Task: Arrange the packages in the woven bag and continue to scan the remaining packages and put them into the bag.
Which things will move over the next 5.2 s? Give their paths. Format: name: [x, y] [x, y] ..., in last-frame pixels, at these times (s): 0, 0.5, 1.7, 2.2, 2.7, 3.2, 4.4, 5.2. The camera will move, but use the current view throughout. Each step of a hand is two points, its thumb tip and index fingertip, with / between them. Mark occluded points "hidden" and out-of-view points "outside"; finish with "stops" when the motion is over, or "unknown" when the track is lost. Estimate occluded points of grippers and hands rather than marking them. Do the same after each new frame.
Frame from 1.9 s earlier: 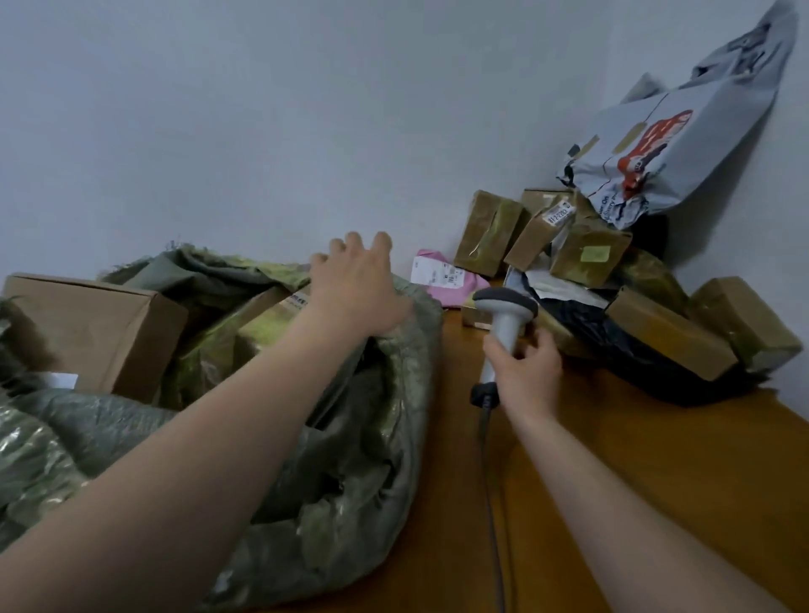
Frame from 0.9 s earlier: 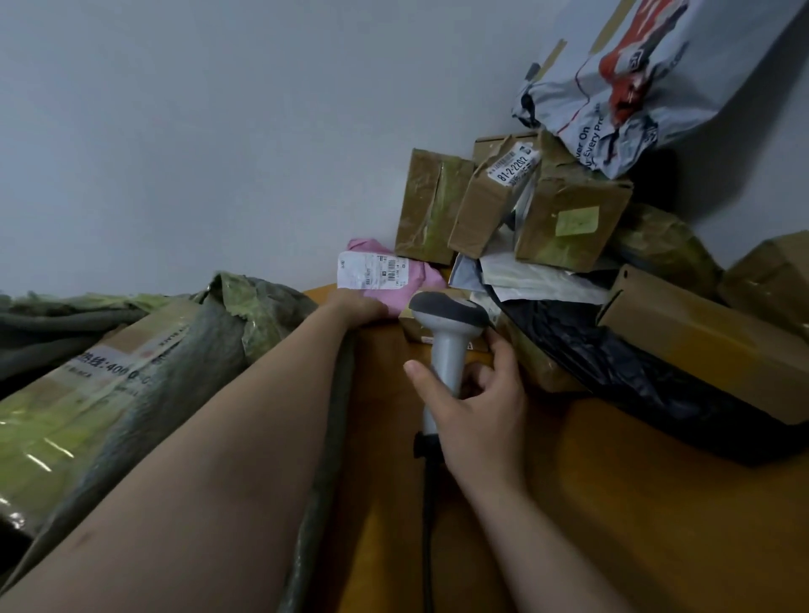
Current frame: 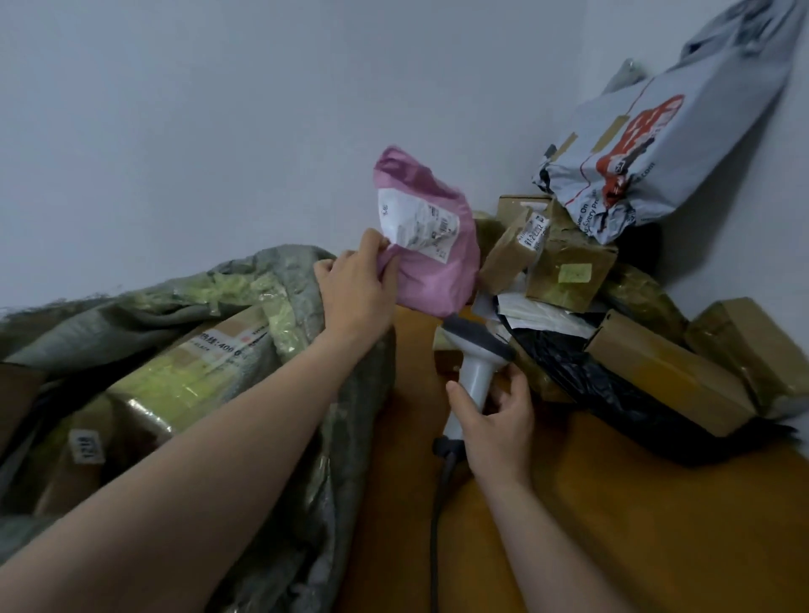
grey corded barcode scanner: [475, 373] [542, 478] [507, 456] [515, 470] [516, 480] [507, 478] [443, 579] [449, 567]
pink plastic mailer: [426, 236] [412, 383] [412, 408] [440, 440] [448, 465] [420, 408] [415, 393] [401, 372]
left hand: [390, 252]/[379, 254] [384, 457]/[354, 396] [368, 452]/[302, 386] [389, 453]/[349, 433] [379, 526]/[403, 485] [366, 471]/[319, 401] [367, 494]/[344, 413] [363, 470]/[323, 405]
right hand: [450, 381]/[497, 352] [499, 495]/[545, 461] [461, 478]/[487, 436] [466, 507]/[492, 444] [474, 523]/[492, 460] [464, 513]/[466, 475] [413, 591]/[418, 576] [416, 594]/[424, 573]

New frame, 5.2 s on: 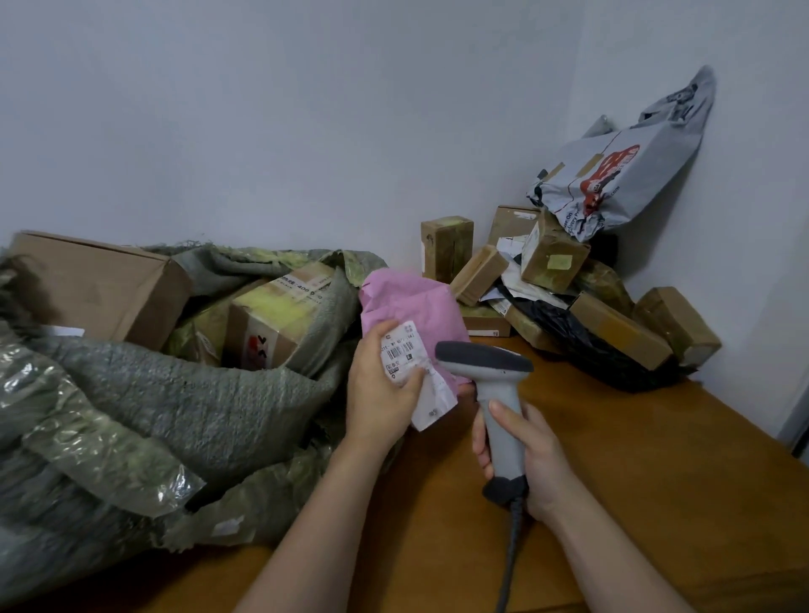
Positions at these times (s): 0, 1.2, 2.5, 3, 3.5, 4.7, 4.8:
grey corded barcode scanner: [497, 401] [490, 335] [521, 340] [524, 338] [527, 337] [527, 362] [525, 366]
pink plastic mailer: [412, 339] [241, 275] stops
small taped box with yellowish label: [483, 322] [483, 322] [483, 322] [481, 321] [474, 322] [468, 354] [469, 351]
left hand: [422, 369]/[399, 321] [307, 239]/[298, 240] [481, 328]/[478, 278] [492, 318]/[474, 282] [489, 305]/[461, 282] [453, 342]/[435, 346] [449, 336]/[433, 360]
right hand: [484, 404]/[474, 418] [474, 335]/[471, 338] [506, 338]/[504, 349] [507, 338]/[507, 348] [509, 335]/[509, 348] [511, 368]/[511, 360] [500, 382]/[511, 364]

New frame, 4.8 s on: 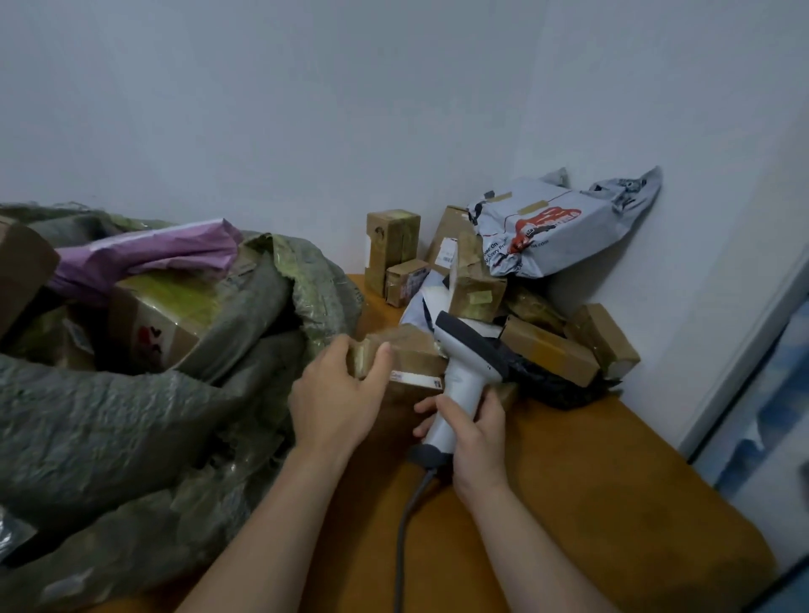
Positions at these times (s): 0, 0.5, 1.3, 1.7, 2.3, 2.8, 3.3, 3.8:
grey corded barcode scanner: [463, 379] [469, 401] [453, 390] [456, 394] [460, 395] [461, 395] [448, 405] [444, 407]
small taped box with yellowish label: [404, 361] [389, 368] [369, 354] [368, 362] [372, 362] [364, 357] [352, 346] [350, 344]
left hand: [385, 343]/[365, 367] [351, 328]/[348, 364] [339, 331]/[316, 312] [338, 332]/[328, 328] [345, 333]/[333, 311] [341, 337]/[326, 314] [322, 327]/[306, 306] [323, 327]/[306, 303]
right hand: [436, 396]/[448, 376] [428, 416]/[442, 405] [462, 379]/[425, 408] [468, 382]/[422, 387] [470, 389]/[426, 391] [476, 393]/[427, 395] [459, 397]/[415, 401] [455, 397]/[414, 401]

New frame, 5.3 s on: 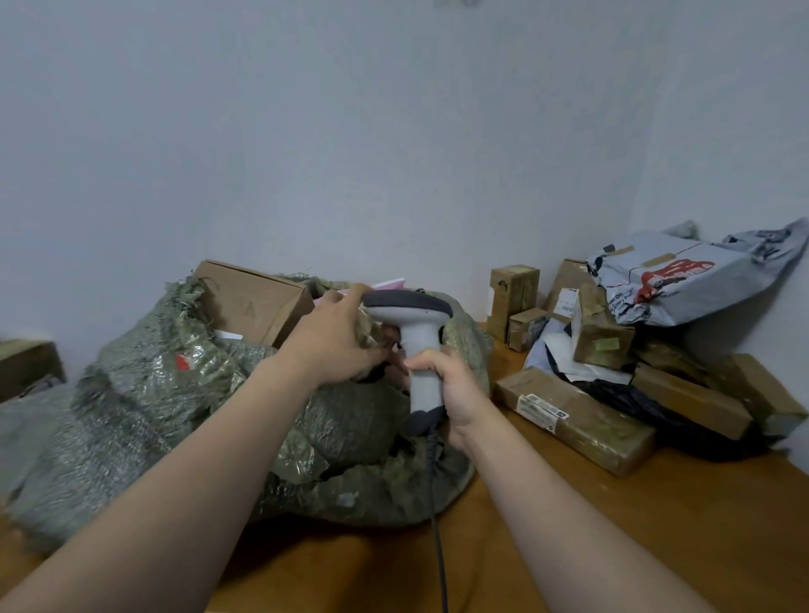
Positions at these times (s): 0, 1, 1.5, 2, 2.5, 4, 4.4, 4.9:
grey corded barcode scanner: [421, 344] [455, 377] [541, 398] [625, 429] [586, 432] [586, 408] [599, 407] [560, 425]
small taped box with yellowish label: [369, 331] [338, 350] [323, 347] stops
long flat taped cardboard box: [575, 418] [575, 418] [575, 418] [565, 401] [517, 398] [516, 398] [521, 394] [485, 360]
left hand: [384, 351]/[372, 288] [339, 369]/[332, 351] [450, 364]/[442, 343] [574, 457]/[561, 400] [539, 424]/[516, 418] [516, 428]/[455, 364] [495, 396]/[467, 387] [455, 375]/[439, 356]
right hand: [402, 364]/[397, 352] [436, 392]/[428, 369] [521, 417]/[519, 400] [598, 436]/[603, 430] [574, 450]/[552, 434] [560, 422]/[566, 403] [573, 423]/[581, 404] [556, 426]/[530, 421]

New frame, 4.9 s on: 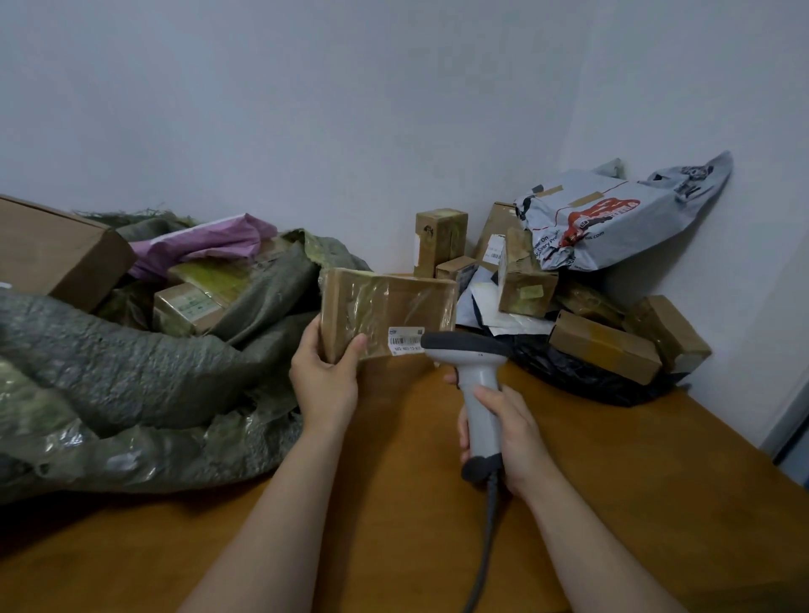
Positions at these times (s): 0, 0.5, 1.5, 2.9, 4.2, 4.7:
grey corded barcode scanner: [477, 384] [476, 387] [478, 388] [347, 197] [444, 277] [463, 309]
long flat taped cardboard box: [389, 315] [387, 314] [379, 312] [254, 193] [187, 235] [187, 235]
left hand: [361, 334]/[342, 312] [355, 329]/[321, 299] [347, 327]/[307, 298] [162, 153]/[119, 113] [347, 218]/[324, 197] [440, 265]/[425, 226]
right hand: [471, 386]/[446, 381] [470, 390]/[450, 393] [473, 390]/[452, 391] [322, 218]/[327, 201] [421, 285]/[426, 267] [437, 307]/[446, 308]

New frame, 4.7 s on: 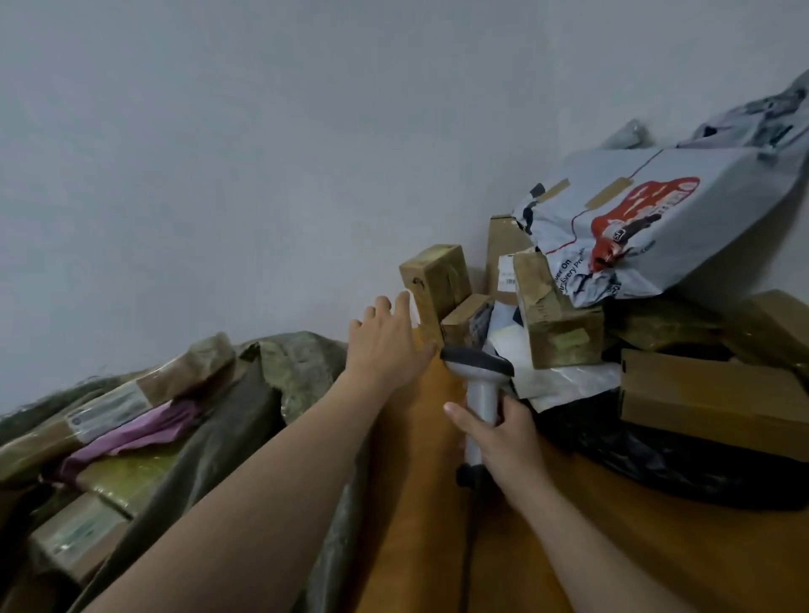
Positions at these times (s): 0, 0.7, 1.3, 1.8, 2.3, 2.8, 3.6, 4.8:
grey corded barcode scanner: [480, 397] [484, 382] [551, 457] [568, 487] [588, 467] [579, 481] [559, 495] [534, 514]
taped cardboard box with white 010 label: [436, 288] [417, 308] [413, 466] [428, 497] [451, 478] [431, 477] [404, 497] [398, 477]
left hand: [437, 335]/[405, 289] [419, 316]/[387, 315] [394, 486]/[331, 496] [342, 510]/[339, 495] [415, 543]/[347, 450] [408, 522]/[342, 474] [420, 524]/[293, 449] [385, 502]/[325, 501]
right hand: [444, 407]/[459, 399] [452, 393]/[467, 388] [480, 509]/[520, 443] [509, 534]/[536, 479] [530, 502]/[552, 459] [525, 512]/[541, 475] [500, 535]/[502, 460] [544, 511]/[487, 506]

